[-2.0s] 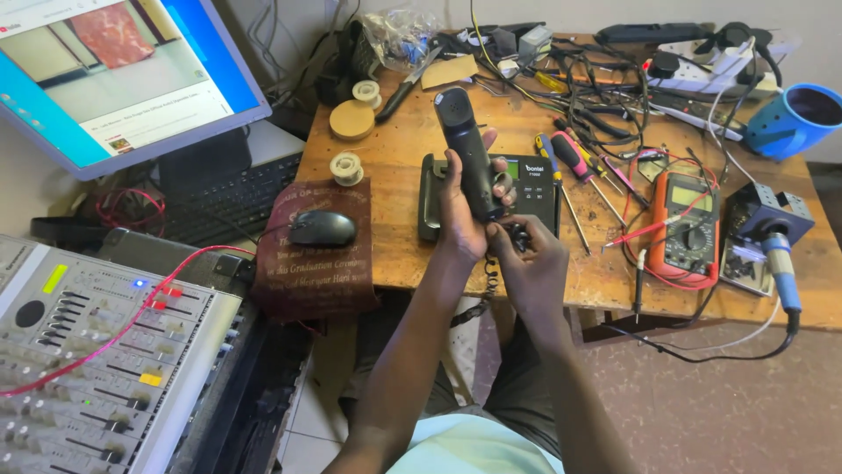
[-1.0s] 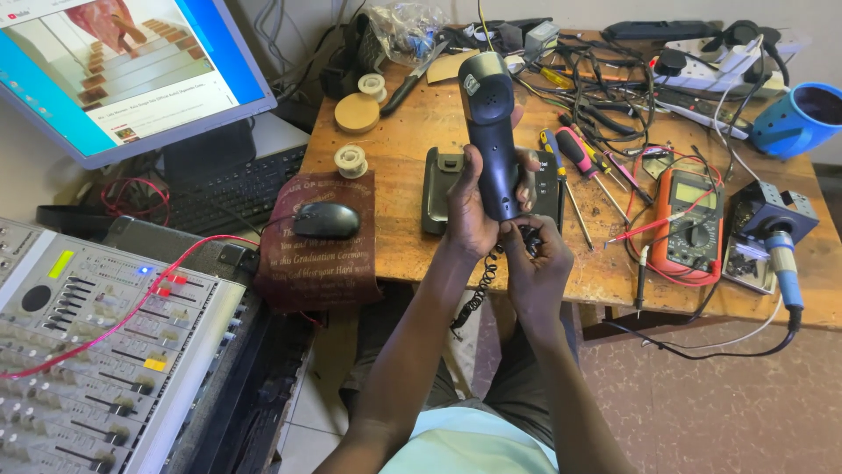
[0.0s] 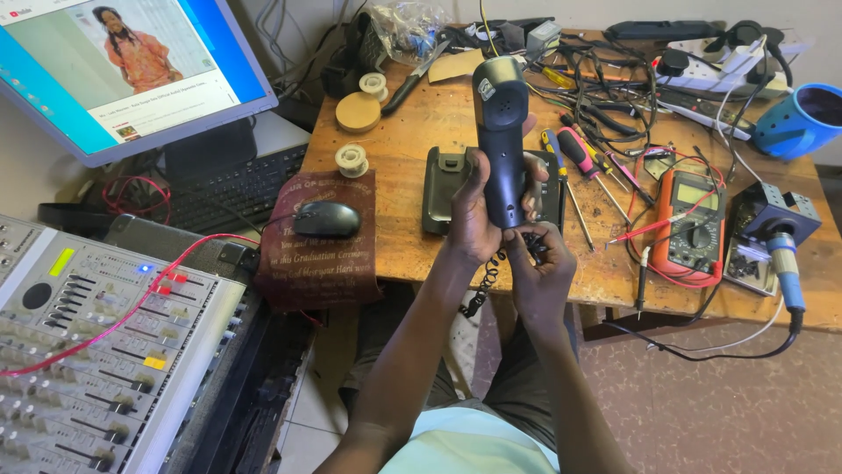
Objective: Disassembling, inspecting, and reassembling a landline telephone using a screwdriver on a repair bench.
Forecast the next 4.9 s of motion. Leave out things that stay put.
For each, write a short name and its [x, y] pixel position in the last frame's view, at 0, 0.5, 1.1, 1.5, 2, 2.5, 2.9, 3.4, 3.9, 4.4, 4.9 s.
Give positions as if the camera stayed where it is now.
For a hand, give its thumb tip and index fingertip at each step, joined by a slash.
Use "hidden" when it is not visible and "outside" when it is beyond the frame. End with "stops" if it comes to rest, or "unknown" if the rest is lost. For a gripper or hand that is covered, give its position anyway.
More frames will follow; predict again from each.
black telephone handset: [503, 142] [487, 148] [475, 175] [416, 185] [412, 182] [413, 133] [418, 105] [423, 110] [424, 70] [426, 106] [425, 126]
black telephone base with keypad: [547, 190] [547, 190] [547, 190] [493, 193] [486, 188] [478, 135] [473, 108] stops
black coiled phone cord: [491, 271] [475, 278] [459, 279] [446, 276] [440, 270] [431, 233] [431, 229] [434, 234] [438, 240] [486, 198] [475, 216]
left hand: [469, 143]/[538, 149] [478, 165]/[493, 142] [465, 189]/[469, 167] [426, 193]/[423, 188] [423, 188]/[425, 184] [427, 140]/[426, 133] [426, 111]/[426, 106] [432, 117]/[432, 110] [431, 84]/[445, 74] [446, 111]/[439, 86] [440, 129]/[427, 115]
right hand: [511, 229]/[515, 231] [525, 207]/[532, 204] [507, 199]/[506, 193] [545, 216]/[564, 195] [544, 204]/[557, 186] [533, 149]/[543, 131] [521, 119]/[527, 105] [512, 128]/[523, 118] [438, 328]/[428, 322] [529, 51]/[533, 38] [499, 195]/[510, 197]

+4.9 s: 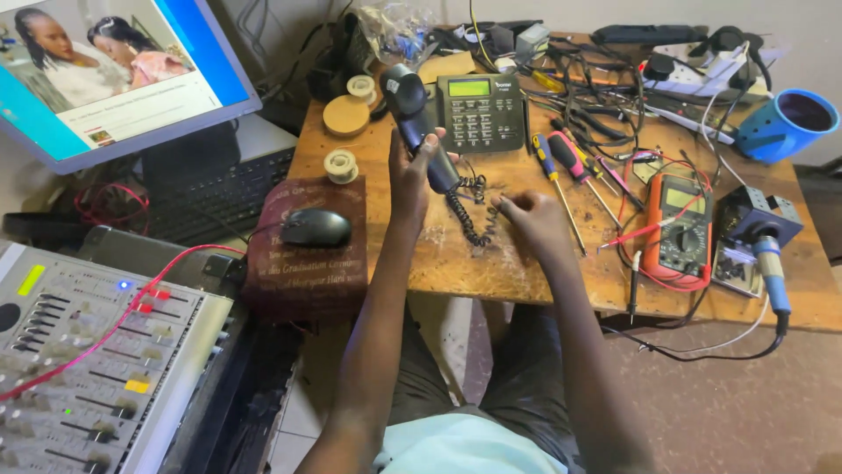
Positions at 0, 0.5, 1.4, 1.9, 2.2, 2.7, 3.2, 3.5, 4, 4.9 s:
black telephone handset: [420, 132] [506, 185] [515, 206] [501, 208] [503, 205] [499, 203] [500, 203] [504, 203] [501, 210] [503, 212]
black coiled phone cord: [476, 226] [480, 249] [455, 216] stops
blue and yellow screwdriver: [555, 182] [555, 182] [551, 168] [548, 144] [577, 134] [549, 137] [537, 137] [525, 135] [532, 143] [527, 137]
left hand: [435, 135]/[422, 120] [510, 197]/[507, 172] [506, 234]/[500, 200] [489, 220]/[493, 200] [512, 222]/[513, 192] [503, 216]/[494, 195] [502, 213]/[497, 191] [512, 180]/[521, 169] [511, 188]/[520, 184] [515, 189]/[518, 186]
right hand: [494, 200]/[505, 202] [499, 230]/[499, 221] [548, 155]/[556, 150] [543, 164]/[549, 153] [575, 130]/[582, 114] [550, 132]/[573, 113] [529, 134]/[561, 114] [514, 138]/[542, 117] [554, 86]/[535, 93] [524, 105]/[536, 85]

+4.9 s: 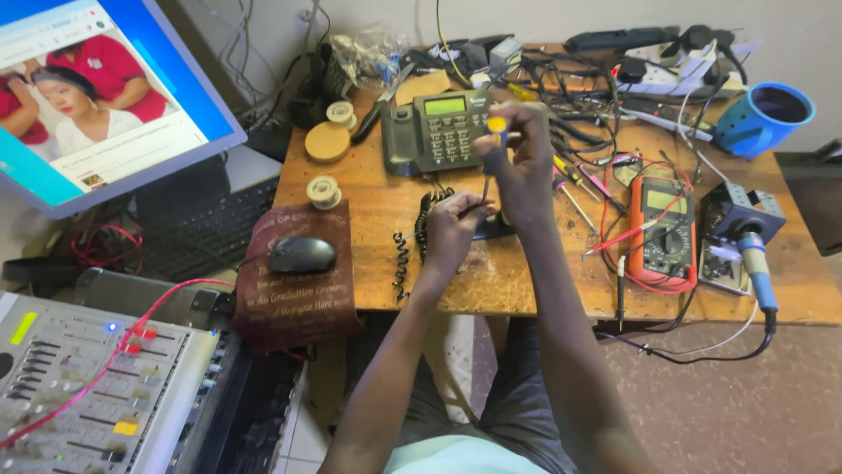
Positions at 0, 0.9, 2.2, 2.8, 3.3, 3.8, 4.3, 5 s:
blue and yellow screwdriver: [491, 161] [498, 163] [499, 160] [531, 155] [582, 136] [603, 217] [607, 216] [550, 185]
left hand: [493, 207]/[495, 204] [500, 215]/[489, 206] [502, 212]/[483, 199] [490, 225]/[491, 205] [493, 223]/[497, 216] [568, 221]/[566, 224] [521, 212]/[543, 209] [447, 246]/[447, 220]
right hand: [483, 131]/[495, 109] [501, 137]/[489, 105] [479, 146]/[493, 103] [526, 138]/[530, 100] [566, 134]/[578, 97] [602, 187]/[620, 165] [609, 182]/[622, 166] [528, 198]/[536, 182]

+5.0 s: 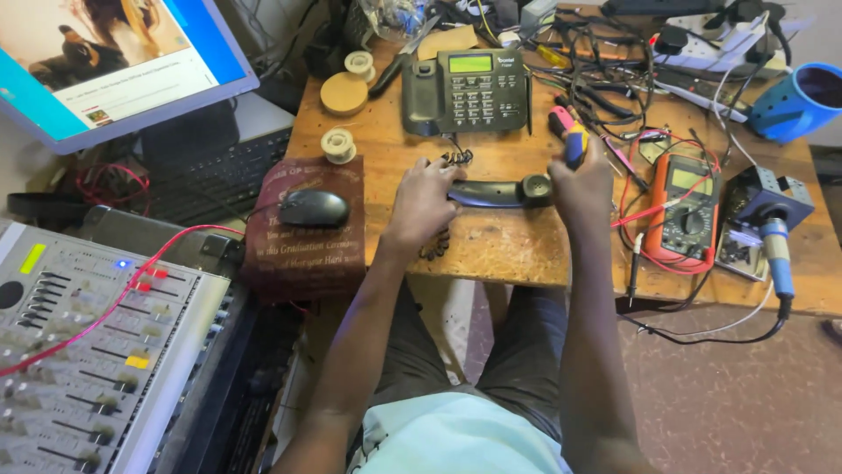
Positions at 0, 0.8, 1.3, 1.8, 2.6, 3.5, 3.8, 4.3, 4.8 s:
black telephone handset: [493, 194] [509, 185] [502, 178] [500, 195] [499, 194] [519, 195] [521, 192] stops
black coiled phone cord: [434, 240] [434, 240] [434, 240] [434, 240] [444, 161] [444, 157] [444, 159] [427, 216] [431, 208]
blue and yellow screwdriver: [575, 151] [567, 169] [568, 171] [576, 191] [567, 196] [485, 203] stops
left hand: [461, 209]/[463, 182] [476, 189]/[485, 179] [457, 160]/[473, 147] [446, 194]/[468, 187] [444, 192]/[448, 173] [437, 182]/[438, 180] [437, 184]/[436, 181] [449, 184]/[441, 176] [435, 174]/[430, 165]
right hand: [551, 163]/[560, 148] [543, 164]/[549, 175] [534, 177]/[544, 171] [547, 203]/[555, 186] [537, 216]/[546, 183] [461, 199]/[459, 171] stops

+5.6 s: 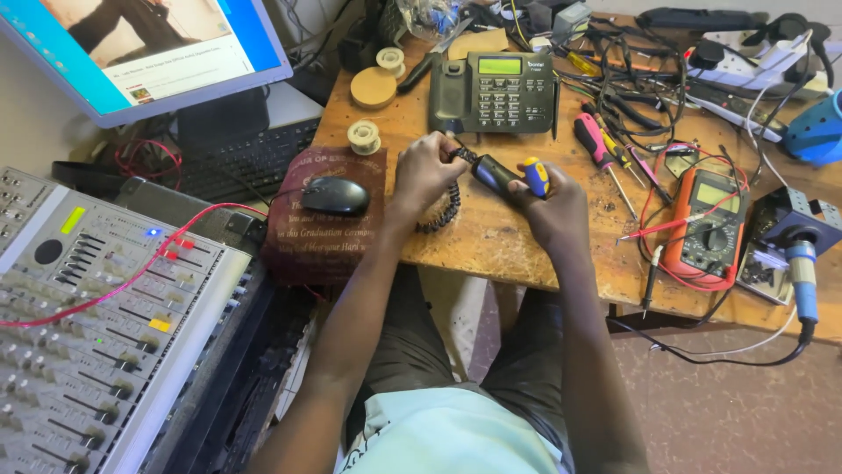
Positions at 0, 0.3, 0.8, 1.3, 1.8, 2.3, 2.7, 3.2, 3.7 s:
black telephone handset: [510, 187] [514, 190] [528, 191] stops
black telephone base with keypad: [492, 93] [492, 93] [499, 93] [496, 90] [505, 78] [618, 70] [624, 70] [628, 61] [622, 65]
black coiled phone cord: [451, 204] [442, 182] [442, 182] [442, 182] [442, 182] [442, 182] [442, 182] [442, 182] [417, 167]
blue and yellow screwdriver: [541, 184] [553, 167] [570, 100] [563, 100] [580, 99] [686, 105] [688, 100] [680, 96] [585, 144]
pink and black screwdriver: [604, 159] [604, 159] [604, 159] [604, 159] [604, 159] [604, 159] [604, 159] [604, 159] [566, 140]
left hand: [464, 163]/[453, 159] [451, 136]/[445, 120] [448, 109]/[437, 101] [447, 105]/[437, 100] [451, 94]/[442, 75] [569, 75]/[564, 57] [577, 80]/[569, 65] [560, 84]/[548, 64] [474, 152]/[481, 128]
right hand: [509, 187]/[520, 168] [529, 174]/[535, 161] [548, 127]/[560, 124] [534, 122]/[550, 122] [550, 108]/[564, 120] [663, 108]/[666, 123] [659, 103]/[668, 119] [642, 102]/[658, 110] [556, 157]/[572, 169]

